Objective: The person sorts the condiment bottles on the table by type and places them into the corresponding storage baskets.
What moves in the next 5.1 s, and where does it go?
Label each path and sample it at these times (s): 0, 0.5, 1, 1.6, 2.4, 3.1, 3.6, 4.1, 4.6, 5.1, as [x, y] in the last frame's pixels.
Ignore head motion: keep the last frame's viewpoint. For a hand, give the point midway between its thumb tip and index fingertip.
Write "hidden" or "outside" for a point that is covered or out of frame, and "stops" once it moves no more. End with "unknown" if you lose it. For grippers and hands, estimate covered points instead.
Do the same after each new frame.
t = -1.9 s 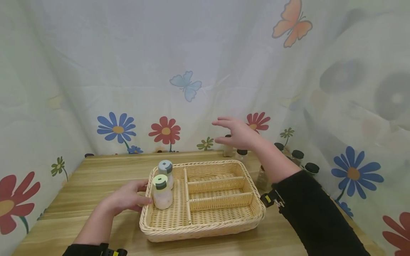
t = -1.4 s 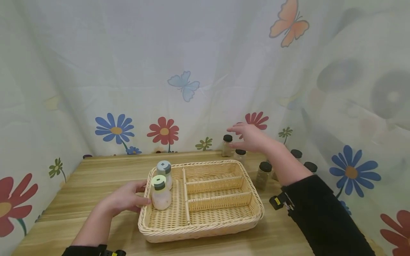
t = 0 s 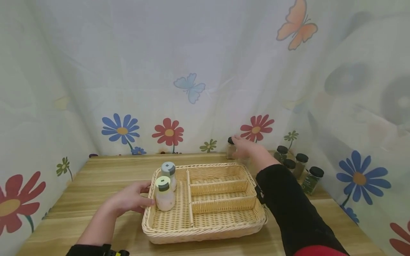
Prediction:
black-capped jar of beige powder: [231, 149] [230, 149] [232, 149] [231, 150] [229, 154] [228, 153] [227, 143] [229, 139] [229, 143] [223, 150]
right hand: [234, 145] [235, 147] [236, 146] [235, 146] [229, 149] [227, 147] [228, 135] [230, 131] [229, 134] [223, 142]

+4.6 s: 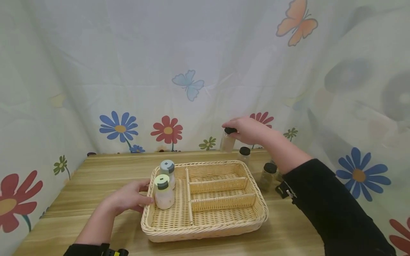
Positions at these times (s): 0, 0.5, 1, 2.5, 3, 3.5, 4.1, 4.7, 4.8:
black-capped jar of beige powder: [228, 140] [223, 148] [213, 152] [197, 162] [196, 165] [195, 168] stops
right hand: [229, 131] [222, 140] [214, 145] [198, 157] [198, 161] [197, 165] [197, 169] stops

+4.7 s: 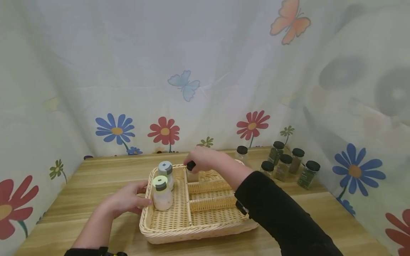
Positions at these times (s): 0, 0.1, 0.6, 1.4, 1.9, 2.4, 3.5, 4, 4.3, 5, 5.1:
black-capped jar of pale powder: [242, 153] [242, 153] [242, 153] [242, 153] [242, 153] [240, 154] [250, 160] [251, 158] [251, 154] [250, 146] [250, 145]
right hand: [192, 168] [192, 168] [200, 153] [226, 137] [238, 144] [245, 147] [248, 153] [249, 151] [250, 147] [251, 140] [251, 140]

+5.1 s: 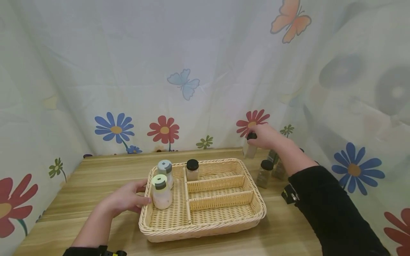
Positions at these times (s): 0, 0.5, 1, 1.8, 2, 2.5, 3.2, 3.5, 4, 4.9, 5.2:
black-capped jar of pale powder: [250, 145] [251, 144] [245, 146] [231, 149] [228, 149] [221, 152] [212, 157] [209, 159] [206, 162] [204, 167] [204, 168]
right hand: [251, 139] [251, 138] [245, 139] [231, 141] [228, 142] [221, 145] [212, 151] [209, 152] [207, 155] [206, 163] [205, 164]

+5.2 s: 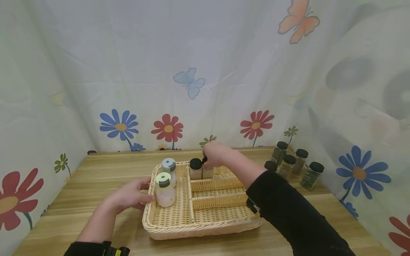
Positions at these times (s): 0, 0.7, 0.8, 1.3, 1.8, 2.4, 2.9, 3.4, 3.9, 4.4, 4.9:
black-capped jar of brown spice: [270, 166] [270, 166] [270, 166] [270, 166] [270, 166] [270, 166] [270, 166] [270, 166] [270, 184] stops
right hand: [209, 164] [209, 165] [209, 165] [209, 164] [210, 152] [230, 142] [246, 148] [264, 159] [267, 167] stops

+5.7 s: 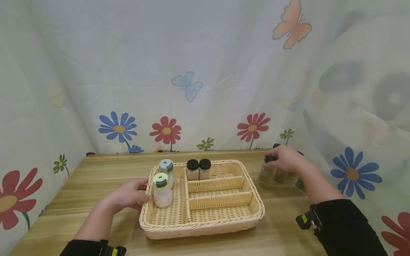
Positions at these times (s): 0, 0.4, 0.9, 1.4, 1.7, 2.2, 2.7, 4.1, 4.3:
black-capped jar of brown spice: [267, 169] [268, 165] [270, 158] [271, 155] [270, 155] [266, 156] [260, 156] [238, 160] [234, 161]
right hand: [266, 159] [267, 155] [267, 148] [269, 145] [268, 146] [264, 147] [258, 147] [238, 152] [234, 152]

